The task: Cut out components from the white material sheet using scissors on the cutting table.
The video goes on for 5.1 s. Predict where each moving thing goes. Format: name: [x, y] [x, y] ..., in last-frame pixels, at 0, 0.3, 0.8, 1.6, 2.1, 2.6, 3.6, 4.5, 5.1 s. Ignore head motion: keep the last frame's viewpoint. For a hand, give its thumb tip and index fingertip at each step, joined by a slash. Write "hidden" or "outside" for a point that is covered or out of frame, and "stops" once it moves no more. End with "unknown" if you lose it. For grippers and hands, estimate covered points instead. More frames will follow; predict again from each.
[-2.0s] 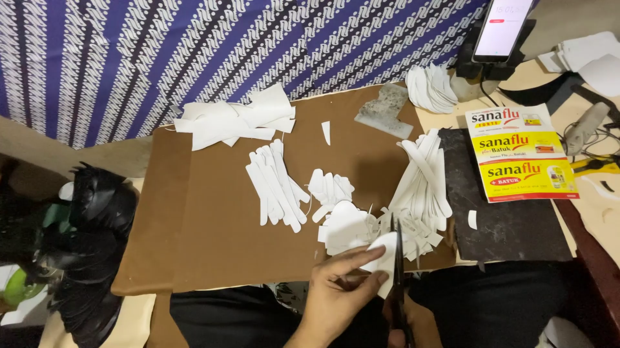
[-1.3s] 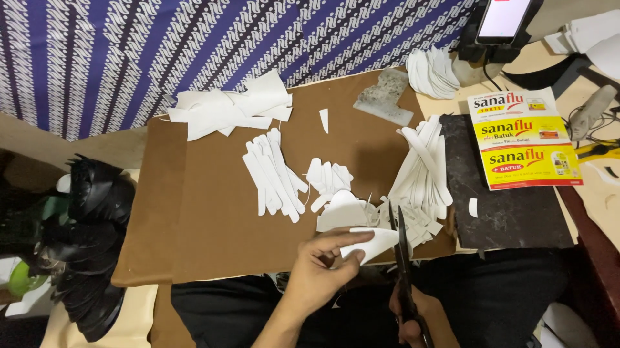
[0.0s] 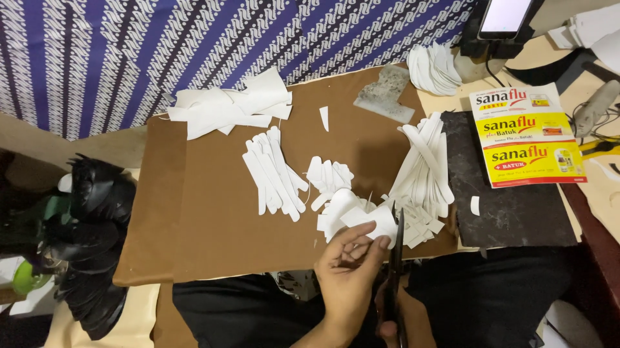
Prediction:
large black scissors: [394, 271] [394, 273] [395, 276] [400, 273] [400, 274] [399, 276] [405, 275] [412, 273] [425, 264]
small white material piece: [375, 224] [374, 221] [381, 228] [392, 246] [393, 253] [385, 252] [385, 248] [387, 199] [321, 184]
left hand: [385, 241]/[374, 226] [378, 241]/[367, 230] [378, 242]/[374, 223] [390, 261]/[390, 237] [396, 248]/[388, 262] [389, 245]/[381, 256] [399, 247]/[399, 255] [390, 208]/[382, 210] [331, 189]/[313, 192]
right hand: [396, 327]/[378, 309] [382, 310]/[379, 311] [407, 332]/[387, 326] [384, 286]/[377, 289] [397, 287]/[384, 310] [404, 327]/[385, 318] [423, 324]/[382, 307] [398, 286]/[402, 298] [412, 273]/[408, 289]

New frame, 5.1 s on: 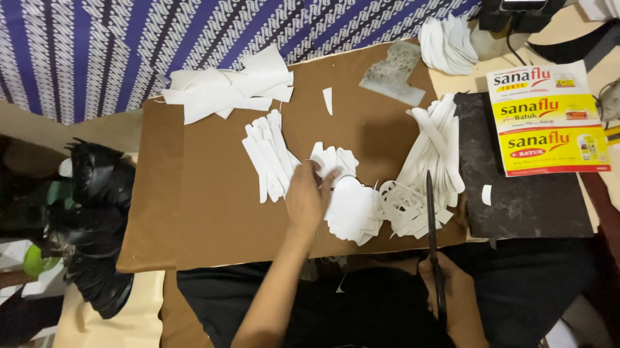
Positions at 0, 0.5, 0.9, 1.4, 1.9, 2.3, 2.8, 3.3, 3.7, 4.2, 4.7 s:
large black scissors: [433, 246] [459, 253] [399, 273] [396, 267] [397, 263] [396, 262] [398, 262] [404, 258] [405, 256] [406, 263] [403, 264]
rounded white material piece: [351, 207] [356, 198] [363, 201] [358, 222] [382, 225] [381, 228] [375, 235] [388, 241] [387, 238] [378, 218] [377, 206]
left hand: [337, 170]/[318, 173] [342, 187]/[339, 181] [340, 187]/[351, 179] [368, 219]/[368, 189] [378, 227]/[379, 198] [379, 231]/[380, 201] [379, 230]/[382, 199] [389, 249]/[393, 217] [381, 242]/[385, 218] [361, 222]/[362, 200] [355, 205]/[358, 180]
right hand: [420, 255]/[415, 271] [442, 276]/[461, 265] [404, 286]/[385, 287] [396, 300]/[375, 273] [408, 316]/[374, 272] [383, 284]/[380, 284] [393, 275]/[390, 305] [400, 259]/[388, 267] [401, 267]/[396, 296] [402, 268]/[401, 303] [395, 295]/[402, 320]

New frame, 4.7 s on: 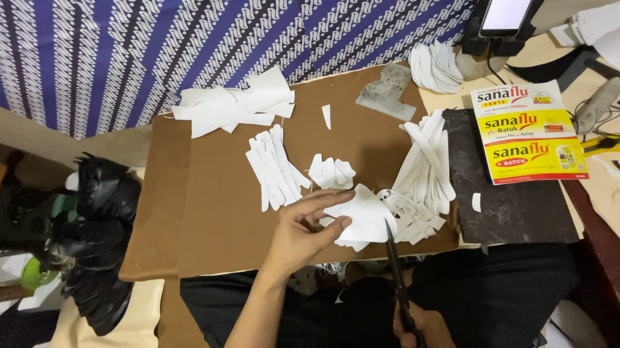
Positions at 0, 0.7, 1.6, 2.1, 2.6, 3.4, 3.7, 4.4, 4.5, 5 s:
large black scissors: [398, 280] [392, 277] [393, 277] [392, 280] [395, 277] [396, 275] [397, 274] [405, 273] [406, 272] [412, 272]
rounded white material piece: [362, 215] [382, 196] [392, 210] [393, 218] [388, 230] [389, 246] [382, 240] [387, 233] [389, 232] [394, 220]
left hand: [349, 220]/[352, 197] [376, 224]/[365, 212] [381, 228]/[371, 208] [379, 229]/[376, 209] [383, 245]/[383, 220] [391, 239]/[387, 247] [386, 230]/[384, 237] [401, 234]/[398, 240] [402, 235]/[398, 242] [405, 227]/[401, 234]
right hand: [391, 312]/[398, 337] [379, 305]/[375, 317] [380, 313]/[383, 320] [387, 288]/[388, 322] [388, 309]/[381, 309] [379, 307]/[380, 304] [391, 284]/[388, 313] [417, 315]/[381, 297] [423, 313]/[383, 299] [420, 310]/[396, 307]

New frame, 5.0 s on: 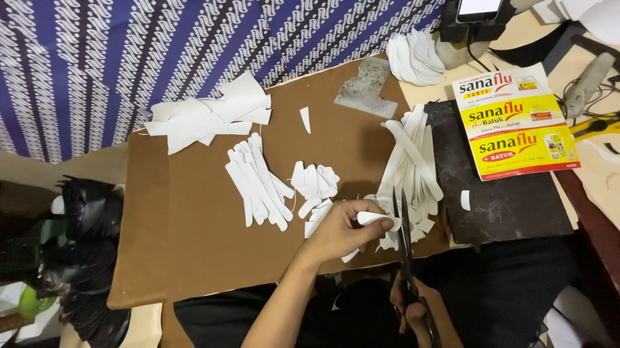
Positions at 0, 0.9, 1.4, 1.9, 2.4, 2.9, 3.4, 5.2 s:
large black scissors: [406, 263] [399, 269] [413, 268] [434, 264] [442, 261] [434, 228] [399, 261] [389, 265]
rounded white material piece: [376, 219] [374, 209] [344, 211] [308, 179] [308, 179] [308, 179] [308, 179] hidden
notched white material offcut: hidden hidden hidden hidden [382, 214] [378, 214] [325, 220] [338, 255]
left hand: [392, 222]/[388, 230] [381, 215]/[373, 220] [350, 214]/[340, 208] [324, 206]/[309, 197] [392, 205]/[378, 197] [373, 213]/[364, 191] [333, 223]/[328, 202] [362, 260]/[355, 236]
right hand: [415, 302]/[393, 299] [389, 286]/[394, 302] [417, 283]/[409, 275] [423, 272]/[421, 292] [428, 276]/[425, 287] [393, 247]/[409, 246] [400, 257]/[371, 277] [384, 268]/[375, 291]

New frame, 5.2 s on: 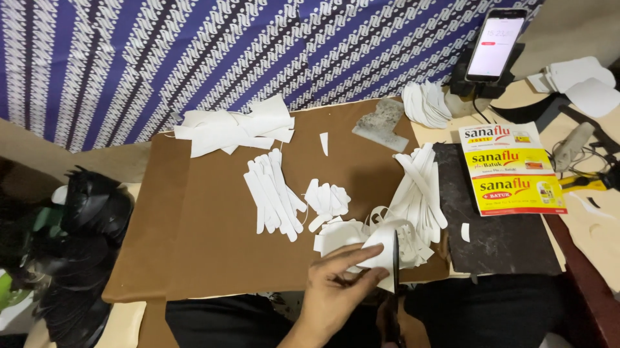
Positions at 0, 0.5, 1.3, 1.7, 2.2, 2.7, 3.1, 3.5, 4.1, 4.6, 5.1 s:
notched white material offcut: [382, 253] [386, 253] [380, 255] [371, 243] [367, 236] [379, 226] [383, 226] [389, 232] [395, 246] [391, 252] [388, 257]
left hand: [385, 272]/[381, 249] [388, 277]/[386, 250] [372, 271]/[383, 252] [358, 252]/[367, 236] [355, 238]/[363, 222] [387, 244]/[378, 231] [385, 246]/[376, 226] [383, 247]/[379, 224] [389, 265]/[387, 230] [391, 247]/[387, 249] [393, 251]/[392, 258]
right hand: [389, 295]/[378, 317] [391, 301]/[384, 328] [395, 314]/[389, 333] [397, 312]/[398, 339] [394, 320]/outside [396, 335]/[379, 344] [381, 323]/[379, 334] [384, 313]/[386, 335] [402, 280]/[389, 330] [394, 292]/[383, 328] [393, 296]/[388, 334]

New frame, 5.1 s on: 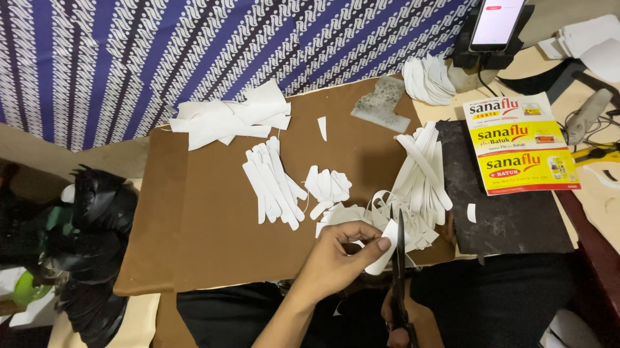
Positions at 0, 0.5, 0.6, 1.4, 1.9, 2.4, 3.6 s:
large black scissors: [399, 277] [399, 277] [399, 277] [406, 274] [416, 275] [419, 280] [426, 254]
notched white material offcut: [383, 247] [388, 239] [378, 241] [378, 228] [388, 211] [314, 198] [321, 191]
rounded white material piece: [341, 216] [341, 216] [341, 216] [341, 216] [341, 216] [341, 216] [358, 256]
left hand: [388, 241]/[387, 248] [388, 237]/[381, 250] [391, 241]/[388, 255] [393, 234]/[390, 243] [396, 222]/[390, 228] [320, 208]/[310, 186] [361, 255]/[343, 219]
right hand: [393, 283]/[389, 321] [399, 274]/[389, 323] [390, 288]/[383, 321] [422, 318]/[396, 322] [416, 302]/[409, 314] [411, 291]/[410, 312] [376, 275]/[392, 271]

